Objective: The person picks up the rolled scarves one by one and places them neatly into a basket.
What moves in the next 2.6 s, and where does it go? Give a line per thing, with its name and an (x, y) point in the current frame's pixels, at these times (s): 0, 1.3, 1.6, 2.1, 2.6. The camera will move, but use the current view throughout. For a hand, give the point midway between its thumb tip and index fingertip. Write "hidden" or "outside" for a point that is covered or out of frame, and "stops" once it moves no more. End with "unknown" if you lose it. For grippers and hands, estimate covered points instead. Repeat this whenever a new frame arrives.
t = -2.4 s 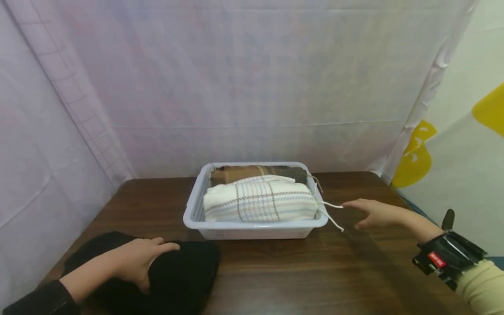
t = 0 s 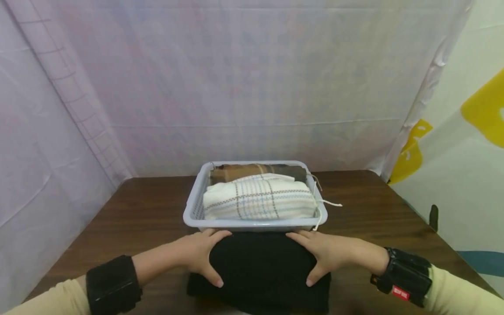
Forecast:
black folded scarf: (259, 271) (257, 269) (257, 269) (257, 269) (262, 261)
left hand: (227, 255) (216, 260) (215, 261) (216, 258) (217, 246)
right hand: (293, 254) (295, 254) (295, 255) (297, 254) (308, 241)

